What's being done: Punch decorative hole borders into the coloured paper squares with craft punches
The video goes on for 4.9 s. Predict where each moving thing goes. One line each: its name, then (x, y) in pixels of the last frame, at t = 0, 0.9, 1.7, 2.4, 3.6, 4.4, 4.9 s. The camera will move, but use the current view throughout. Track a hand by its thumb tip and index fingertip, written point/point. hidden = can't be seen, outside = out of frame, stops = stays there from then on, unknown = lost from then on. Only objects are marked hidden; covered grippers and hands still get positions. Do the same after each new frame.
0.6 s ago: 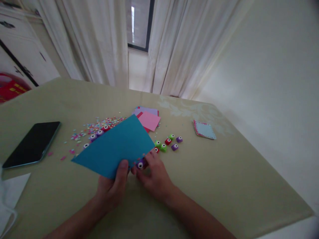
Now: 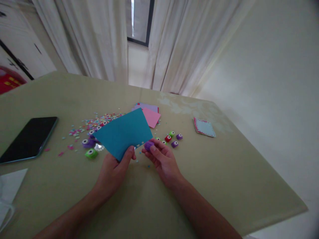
blue paper square: (125, 133) (128, 136) (128, 134) (138, 138) (127, 133) (132, 136) (135, 137)
purple craft punch: (149, 146) (149, 148) (150, 149) (143, 170) (154, 145) (152, 147) (153, 148)
left hand: (133, 148)/(133, 160) (135, 149)/(134, 161) (134, 148)/(133, 161) (139, 151)/(138, 162) (137, 147)/(136, 155) (139, 150)/(138, 158) (140, 152)/(139, 160)
right hand: (151, 147)/(149, 141) (147, 153)/(148, 143) (147, 154)/(148, 146) (153, 146)/(158, 139) (156, 142)/(155, 139) (150, 150)/(150, 146) (151, 148)/(152, 150)

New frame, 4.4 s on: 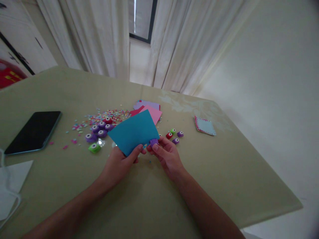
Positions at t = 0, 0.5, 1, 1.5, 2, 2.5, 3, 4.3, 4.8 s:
blue paper square: (134, 132) (138, 133) (140, 135) (140, 135) (141, 135) (141, 136) (142, 137) (139, 133) (154, 213)
purple craft punch: (154, 143) (155, 143) (155, 144) (155, 145) (154, 145) (155, 146) (155, 146) hidden (163, 133)
left hand: (141, 145)/(140, 153) (142, 147)/(141, 155) (143, 148)/(142, 155) (143, 148)/(142, 156) (144, 149)/(143, 156) (144, 149)/(143, 155) (144, 149)/(144, 157) (139, 146)/(139, 160) (150, 200)/(159, 195)
right hand: (153, 145)/(152, 142) (153, 144)/(154, 146) (153, 144)/(155, 147) (154, 143)/(155, 145) (154, 142)/(153, 146) (153, 142)/(153, 146) (152, 143)/(152, 145) (156, 128)/(157, 133) (105, 155)/(100, 156)

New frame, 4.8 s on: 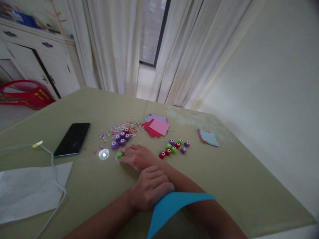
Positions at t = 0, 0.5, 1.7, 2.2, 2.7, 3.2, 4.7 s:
blue paper square: (174, 204) (150, 146) (148, 139) stops
green craft punch: (120, 155) (156, 165) (169, 152) stops
left hand: (171, 193)/(176, 192) (153, 155)/(153, 165) (155, 151)/(152, 160) (156, 152)/(153, 162) (156, 151)/(155, 157) (156, 152)/(154, 161) (156, 153)/(154, 161)
right hand: (125, 161)/(120, 162) (153, 171)/(152, 165) (165, 157)/(168, 149) stops

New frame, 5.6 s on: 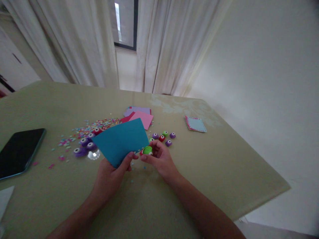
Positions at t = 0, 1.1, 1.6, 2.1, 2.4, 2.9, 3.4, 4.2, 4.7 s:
blue paper square: (121, 141) (122, 141) (126, 143) (129, 142) (130, 143) (131, 144) (120, 139) (123, 138) (144, 130)
green craft punch: (148, 151) (148, 150) (147, 150) (148, 150) (149, 150) (149, 151) (150, 143) (156, 171) (156, 171)
left hand: (132, 153)/(130, 164) (133, 154)/(131, 164) (135, 155)/(135, 159) (136, 155)/(136, 160) (136, 155)/(137, 160) (137, 156)/(137, 161) (132, 151)/(131, 157) (130, 152)/(126, 164) (135, 152)/(135, 149)
right hand: (139, 158)/(147, 147) (140, 157)/(148, 147) (146, 149)/(147, 149) (147, 148)/(147, 151) (147, 147)/(148, 152) (148, 146)/(149, 153) (152, 143)/(152, 144) (159, 141)/(155, 141) (148, 147)/(151, 146)

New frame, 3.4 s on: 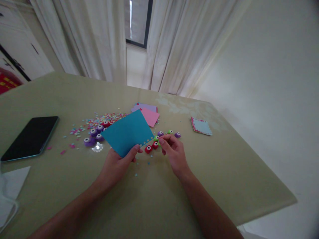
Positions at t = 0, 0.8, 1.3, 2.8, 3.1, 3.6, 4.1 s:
blue paper square: (128, 133) (131, 132) (151, 127) (142, 133) (136, 127) (146, 173) (136, 138)
green craft punch: (157, 139) (161, 168) (161, 168) (161, 169) (162, 155) (159, 149) (159, 149)
left hand: (138, 146)/(137, 152) (137, 147)/(132, 157) (142, 147)/(141, 144) (140, 144)/(136, 155) (134, 140)/(133, 147) (133, 167)/(139, 161) (126, 146)/(131, 153)
right hand: (158, 139)/(158, 141) (165, 138)/(161, 139) (155, 144)/(157, 143) (148, 161)/(153, 155) (158, 155)/(156, 153) (125, 149)/(119, 144) (127, 158)/(122, 154)

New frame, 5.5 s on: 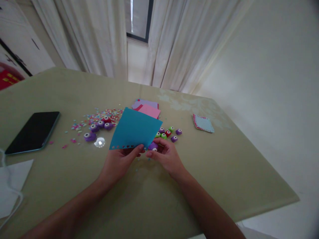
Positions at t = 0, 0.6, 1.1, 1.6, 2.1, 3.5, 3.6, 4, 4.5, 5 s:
blue paper square: (135, 129) (135, 130) (143, 130) (144, 130) (143, 130) (125, 123) (126, 122) (143, 147) (137, 136) (132, 125)
purple craft punch: (153, 147) (153, 148) (151, 148) (151, 149) (151, 150) (151, 156) (151, 156) (150, 155) (149, 153) (148, 150)
purple craft punch: (90, 137) (90, 137) (90, 137) (90, 137) (90, 137) (90, 137) (90, 137) (90, 137) (121, 140) (154, 144)
left hand: (144, 145)/(143, 149) (144, 146)/(144, 150) (146, 147)/(145, 154) (148, 149)/(146, 152) (148, 149)/(146, 153) (136, 138)/(134, 152) (136, 138)/(134, 152) (140, 164)/(140, 166) unknown
right hand: (144, 155)/(150, 145) (143, 155)/(150, 146) (147, 150)/(153, 155) (148, 149)/(152, 154) (148, 148)/(153, 155) (146, 159)/(148, 153) (147, 159)/(146, 153) (112, 147)/(106, 144) (127, 154)/(125, 151) (149, 144)/(149, 139)

